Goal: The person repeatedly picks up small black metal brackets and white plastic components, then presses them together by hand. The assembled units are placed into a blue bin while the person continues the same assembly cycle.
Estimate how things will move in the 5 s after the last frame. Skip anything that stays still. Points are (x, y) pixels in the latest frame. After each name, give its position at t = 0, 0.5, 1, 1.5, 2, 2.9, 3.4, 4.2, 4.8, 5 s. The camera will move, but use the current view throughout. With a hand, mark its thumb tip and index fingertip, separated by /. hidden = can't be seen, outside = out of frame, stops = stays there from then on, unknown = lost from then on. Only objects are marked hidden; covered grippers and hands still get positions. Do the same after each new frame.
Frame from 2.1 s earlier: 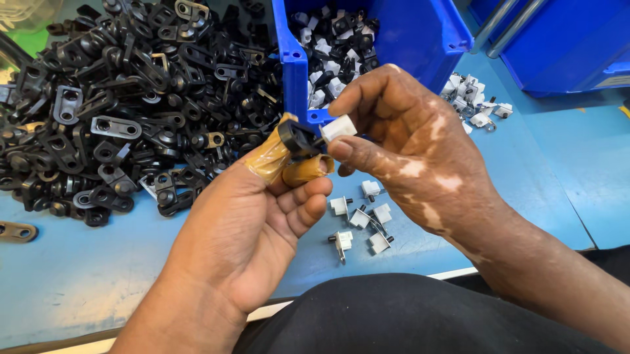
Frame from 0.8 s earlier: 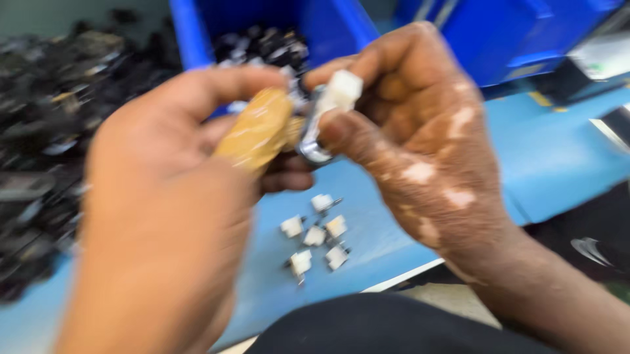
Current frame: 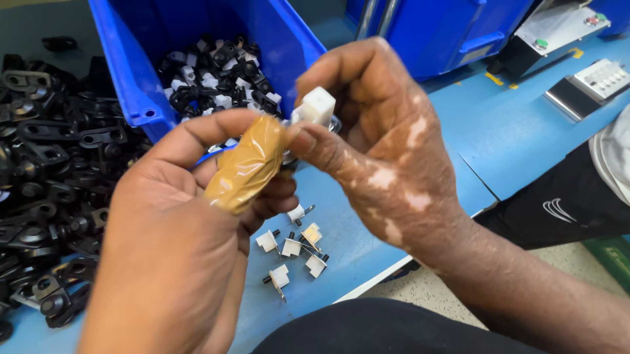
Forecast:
white plastic switch component: (315, 107) (318, 118) (284, 120) (254, 166) (258, 164) hidden hidden hidden hidden hidden
black oblong bracket: (292, 149) (265, 141) (230, 116) (239, 115) (259, 135) hidden hidden hidden hidden hidden
white plastic switch component: (267, 240) (267, 240) (267, 240) (267, 240) (267, 240) (259, 249) (253, 202) (203, 195) (211, 173) (218, 190)
black oblong bracket: hidden hidden hidden hidden hidden (172, 263) (197, 241) (198, 215) (198, 205) (214, 240)
left hand: (261, 144)/(258, 126) (242, 109)/(220, 85) (197, 178)/(159, 131) (212, 150)/(203, 123) (207, 176)/(213, 144) (186, 265)/(167, 249) (202, 231)/(182, 230) (166, 217)/(196, 202) (159, 206)/(184, 183) (196, 169)/(194, 140)
right hand: (286, 132)/(312, 87) (262, 130)/(271, 115) (256, 148)/(261, 113) (232, 224)/(263, 143) (234, 226)/(289, 114) (261, 264)/(260, 234) (247, 217)/(242, 202) (201, 208)/(185, 178) (201, 216)/(217, 151) (190, 236)/(222, 163)

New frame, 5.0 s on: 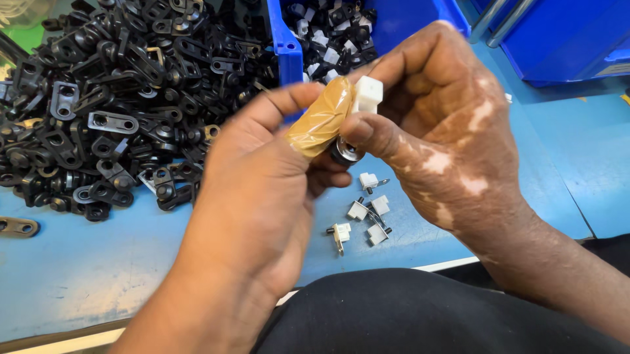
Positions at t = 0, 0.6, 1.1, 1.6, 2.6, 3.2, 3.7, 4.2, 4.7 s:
white plastic switch component: (366, 96) (447, 66) (463, 57) (516, 34) (424, 103) (438, 29) hidden hidden hidden
black oblong bracket: (345, 146) (389, 103) (411, 76) (434, 47) (433, 64) (412, 24) hidden hidden hidden
white plastic switch component: (342, 232) (342, 232) (342, 232) (342, 232) (342, 232) (342, 232) (344, 230) (329, 172) (335, 166)
left hand: (352, 70)/(348, 47) (362, 90)/(364, 63) (375, 84)/(361, 54) (399, 62)/(387, 31) (378, 100)/(386, 42) (291, 35)/(314, 49) (277, 189)/(278, 163) (279, 179)/(272, 150) (315, 173)/(319, 147)
right hand: (342, 127)/(375, 72) (400, 102)/(431, 67) (430, 86)/(439, 71) (471, 46)/(451, 74) (385, 138)/(452, 76) (383, 70)/(421, 11) (332, 249)/(322, 212) (339, 204)/(349, 156) (335, 186)/(331, 150)

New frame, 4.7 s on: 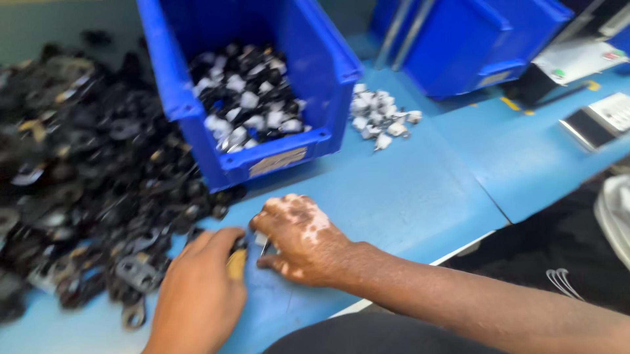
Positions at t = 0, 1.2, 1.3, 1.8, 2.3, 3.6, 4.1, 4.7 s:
white plastic switch component: (262, 239) (300, 187) (296, 188) (287, 189) (286, 182) (130, 268) (95, 312) (112, 297)
black oblong bracket: (239, 244) (271, 224) (269, 223) (270, 226) (259, 228) (92, 276) (83, 343) (66, 353)
left hand: (240, 253)/(240, 225) (248, 220)/(256, 202) (246, 220)/(256, 203) (246, 219)/(261, 204) (234, 229)/(247, 204) (99, 313)/(78, 252) outside/(49, 308) outside
right hand: (264, 262)/(255, 225) (302, 199)/(295, 178) (299, 201)/(293, 177) (288, 204)/(286, 188) (288, 189)/(283, 175) (138, 317)/(125, 249) outside/(124, 276) outside/(108, 291)

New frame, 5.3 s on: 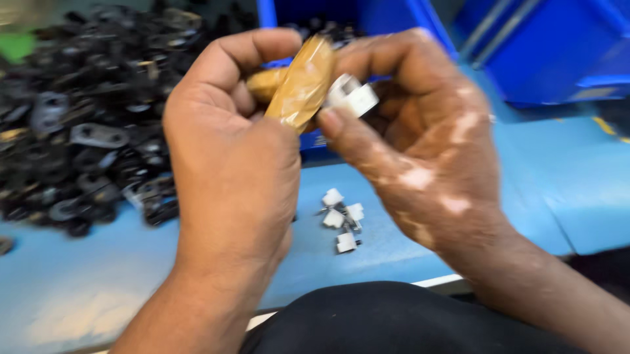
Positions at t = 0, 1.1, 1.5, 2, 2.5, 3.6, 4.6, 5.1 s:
white plastic switch component: (352, 96) (391, 114) (410, 48) hidden hidden hidden hidden hidden
black oblong bracket: hidden (391, 83) (374, 48) hidden hidden hidden hidden hidden
white plastic switch component: (355, 212) (355, 212) (355, 212) (346, 184) (333, 148) (327, 104) (336, 100) (357, 87)
black oblong bracket: (272, 228) (272, 228) (272, 228) (291, 193) (298, 171) (316, 130) (316, 132) (325, 123)
left hand: (311, 79)/(298, 44) (349, 99)/(358, 50) (287, 74)/(304, 70) (283, 191)/(284, 182) (281, 160)/(289, 154) (292, 111)/(305, 102) (288, 112)/(303, 102) (307, 105)/(307, 87)
right hand: (317, 105)/(336, 61) (350, 148)/(411, 85) (342, 112)/(394, 31) (312, 198)/(334, 181) (333, 161)/(330, 134) (328, 125)/(325, 92) (327, 127)/(343, 78) (338, 106)/(366, 67)

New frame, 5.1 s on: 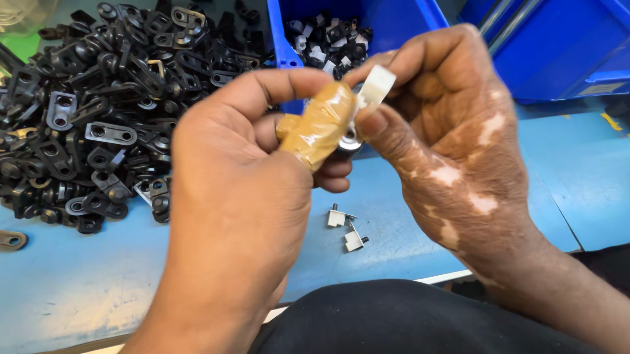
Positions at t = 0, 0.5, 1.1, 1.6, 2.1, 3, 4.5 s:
white plastic switch component: (375, 88) (409, 93) (391, 106) (412, 129) hidden hidden hidden
black oblong bracket: (350, 136) (362, 117) (377, 92) (429, 91) hidden hidden hidden
white plastic switch component: (337, 194) (337, 194) (337, 194) (337, 194) (337, 194) (302, 190) (149, 251)
left hand: (329, 113)/(329, 93) (348, 73)/(340, 42) (339, 100)/(345, 66) (373, 138)/(364, 101) (262, 182)/(249, 160) (255, 172)/(244, 159) (152, 194)/(196, 192)
right hand: (365, 119)/(395, 77) (365, 104)/(378, 84) (372, 133)/(411, 86) (372, 160)/(426, 104) (323, 175)/(327, 148) (298, 208)/(299, 188) (240, 197)/(213, 169)

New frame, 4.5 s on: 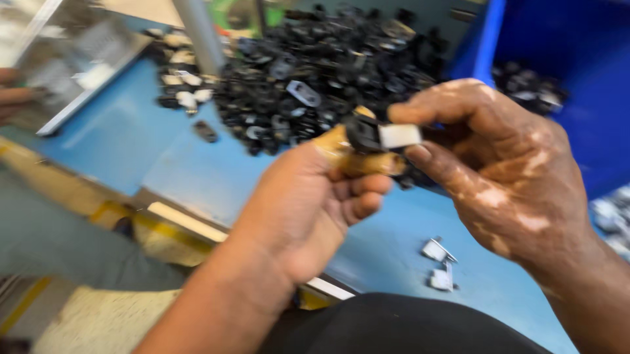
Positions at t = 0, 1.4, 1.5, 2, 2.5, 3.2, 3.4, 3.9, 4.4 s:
white plastic switch component: (400, 136) outside outside (603, 147) (585, 185) outside outside outside hidden
black oblong bracket: (363, 134) (568, 148) (569, 134) (559, 142) (550, 150) outside outside outside hidden
left hand: (362, 123)/(385, 137) (526, 140)/(540, 118) (509, 131)/(522, 112) (546, 107)/(558, 63) (530, 152)/(567, 106) (595, 216)/(614, 179) (585, 256)/(609, 200) (476, 212)/(484, 196) (374, 207)/(346, 166)
right hand: (417, 156)/(414, 124) (624, 136)/outside (621, 131)/outside (562, 131)/(564, 149) (533, 162)/(573, 152) (588, 302)/outside (572, 310)/outside outside/(625, 154) (426, 267)/(438, 236)

